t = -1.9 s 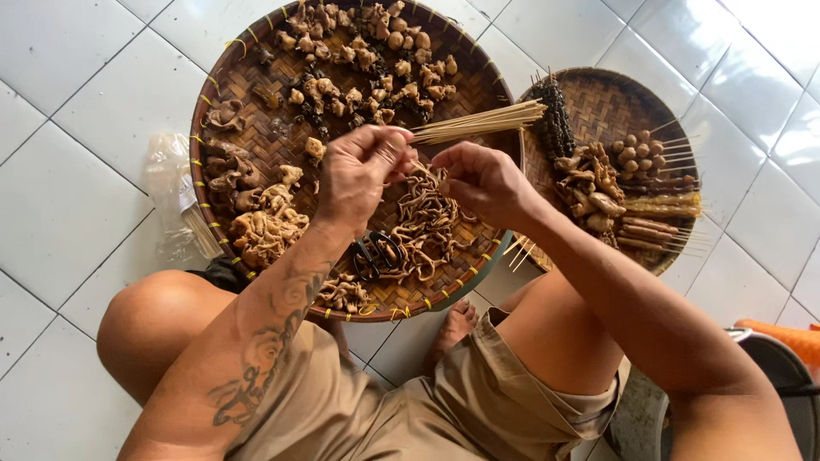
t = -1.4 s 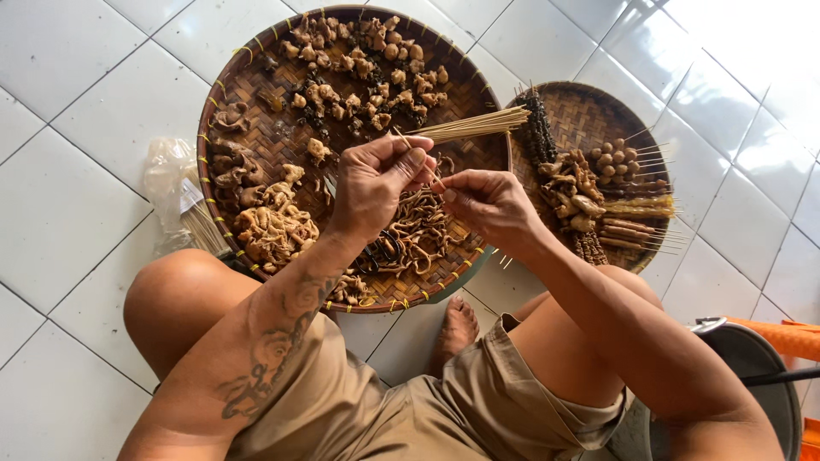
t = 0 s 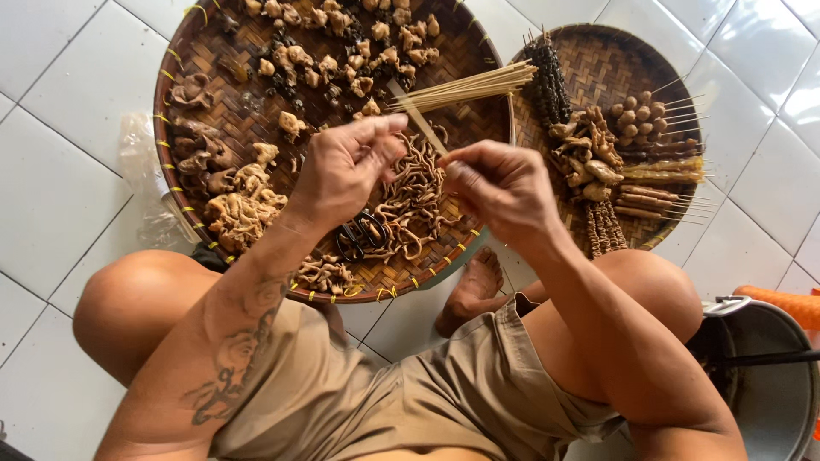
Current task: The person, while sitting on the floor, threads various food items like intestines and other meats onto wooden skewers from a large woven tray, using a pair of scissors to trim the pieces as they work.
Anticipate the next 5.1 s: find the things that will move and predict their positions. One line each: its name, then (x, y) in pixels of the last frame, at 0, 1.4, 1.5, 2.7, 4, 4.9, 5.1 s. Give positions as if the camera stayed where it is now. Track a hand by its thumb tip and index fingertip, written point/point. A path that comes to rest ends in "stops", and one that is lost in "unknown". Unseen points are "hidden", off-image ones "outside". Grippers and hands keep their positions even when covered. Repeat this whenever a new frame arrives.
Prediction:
wooden skewer: (424, 127) (450, 143) (448, 145) (368, 220) (514, 110) (498, 111) (472, 108)
long strand of cooked intestine: hidden hidden (398, 244) (379, 200) (434, 180) (444, 171) (440, 166)
left hand: (394, 140)/(409, 134) (405, 228)/(400, 225) (403, 219)/(398, 221) (364, 185)/(383, 154) (391, 205)/(387, 204) (427, 213)/(422, 207) (439, 180)/(431, 182)
right hand: (451, 169)/(442, 165) (467, 177)/(458, 176) (465, 178)/(461, 177) (359, 251)/(358, 238) (476, 142)/(462, 158) (473, 137)/(464, 159) (452, 148)/(447, 169)

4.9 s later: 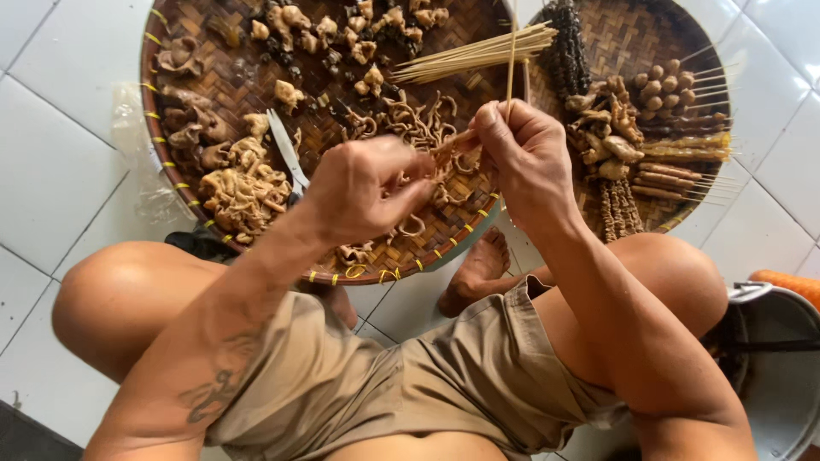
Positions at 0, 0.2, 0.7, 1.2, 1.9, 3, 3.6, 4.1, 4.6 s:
wooden skewer: (510, 79) (481, 75) (583, 49) (707, 40) hidden (472, 84) (533, 75) (580, 67) (450, 101)
long strand of cooked intestine: (448, 147) (443, 143) (462, 142) (514, 125) (557, 108) (420, 135) (460, 135) (480, 143) (417, 163)
left hand: (429, 194)/(424, 187) (443, 157)/(434, 160) (340, 172)/(339, 171) (399, 156)/(408, 147) (435, 187)/(420, 190) (384, 93)/(408, 91) (451, 187)/(453, 161) (462, 191)/(441, 183) (402, 170)/(390, 198)
right hand: (481, 109)/(471, 134) (457, 122)/(451, 145) (542, 86)/(522, 108) (673, 54)/(622, 76) (786, 20)/(716, 26) (427, 171)/(435, 133) (467, 119)/(485, 121) (520, 87)/(527, 106) (438, 142)/(453, 180)

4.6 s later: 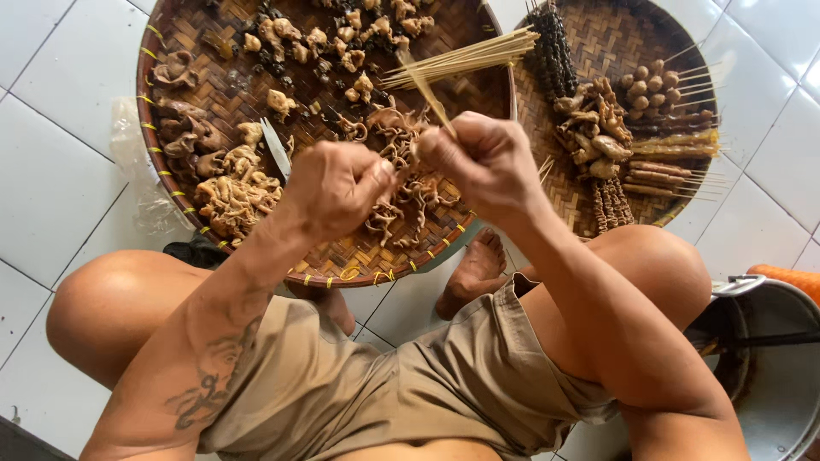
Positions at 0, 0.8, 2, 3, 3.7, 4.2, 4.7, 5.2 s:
wooden skewer: (430, 99) (374, 195) (392, 143) (408, 154) (402, 160) (404, 162) (422, 144) (411, 158)
long strand of cooked intestine: (404, 160) (338, 153) (352, 135) (366, 136) (367, 135) (370, 136) (382, 117) (373, 135)
left hand: (390, 168)/(379, 196) (302, 76)/(324, 74) (345, 101)/(353, 97) (358, 115)/(361, 106) (358, 119)/(361, 106) (363, 125)/(362, 110) (368, 129)/(372, 115) (367, 124)/(369, 113)
right hand: (421, 137)/(438, 174) (379, 222)/(385, 227) (421, 172)/(405, 168) (441, 179)/(428, 179) (434, 181)/(421, 184) (432, 182)/(419, 182) (448, 162)/(435, 168) (440, 177)/(429, 185)

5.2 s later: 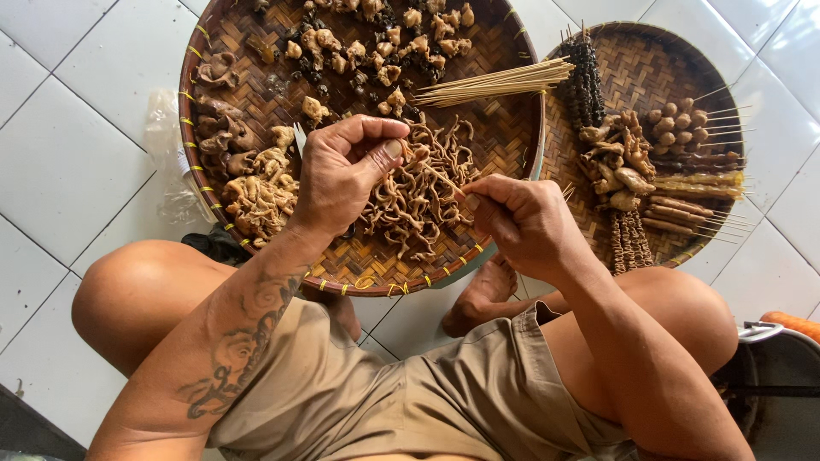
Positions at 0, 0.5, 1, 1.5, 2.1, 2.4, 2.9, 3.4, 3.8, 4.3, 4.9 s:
long strand of cooked intestine: (410, 154) (411, 161) (411, 158) (409, 158) (420, 163) (430, 157) (420, 156) (412, 165) (412, 163) (410, 161) (429, 156)
left hand: (405, 143)/(408, 133) (396, 140)/(399, 131) (397, 142)/(399, 128) (397, 141)/(402, 129) (418, 158)/(411, 126) (419, 173)/(421, 160) (406, 147)/(401, 137) (402, 147)/(402, 140) (396, 146)/(413, 137) (400, 146)/(402, 123) (410, 161)/(422, 163)
right hand: (471, 201)/(459, 207) (466, 204)/(454, 209) (467, 202)/(453, 207) (463, 202)/(450, 207) (453, 196)/(439, 202) (468, 195)/(457, 198) (476, 201)/(462, 205) (469, 208)/(464, 220) (469, 206)/(461, 217) (467, 209)/(457, 216) (476, 199)/(461, 201)

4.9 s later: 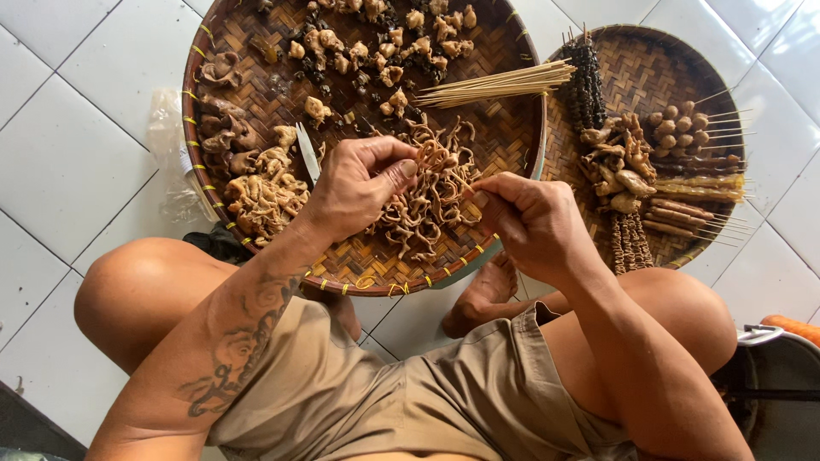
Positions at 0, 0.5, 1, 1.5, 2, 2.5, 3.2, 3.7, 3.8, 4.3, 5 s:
long strand of cooked intestine: (432, 156) (423, 162) (420, 158) (411, 163) (410, 162) (413, 163) (433, 156) (424, 158) (424, 158) (421, 162) (417, 161)
left hand: (413, 161)/(425, 163) (408, 147)/(411, 137) (399, 145)/(414, 134) (400, 143)/(407, 133) (399, 142)/(405, 131) (403, 146)/(409, 131) (403, 147)/(405, 134) (403, 145)/(404, 137) (403, 144)/(403, 137) (399, 144)/(409, 138) (403, 145)/(413, 140)

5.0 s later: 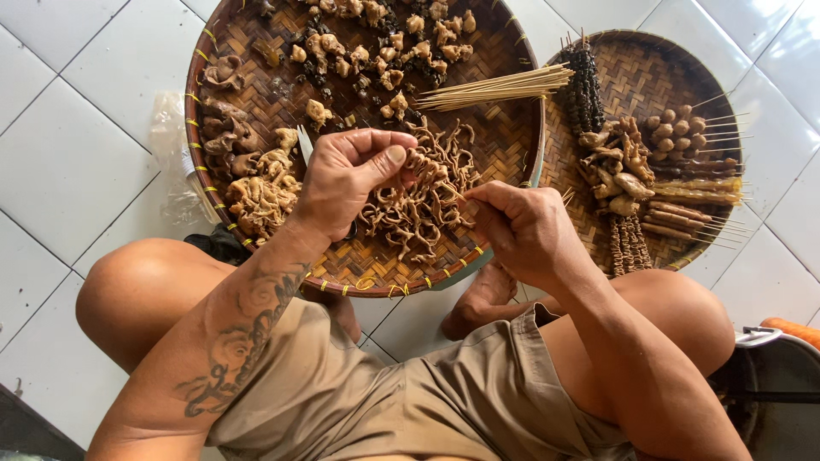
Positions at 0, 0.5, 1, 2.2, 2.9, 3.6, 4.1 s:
wooden skewer: (442, 183) (442, 184) (439, 187) (446, 188) (442, 184) (459, 177) (450, 181)
long strand of cooked intestine: (416, 163) (417, 165) (421, 171) (418, 167) (419, 166) (436, 158) (426, 164)
left hand: (403, 147)/(413, 142) (400, 147)/(407, 138) (413, 151)/(408, 118) (405, 150)/(410, 142) (398, 149)/(407, 144) (423, 178)/(427, 157) (406, 151)/(407, 137)

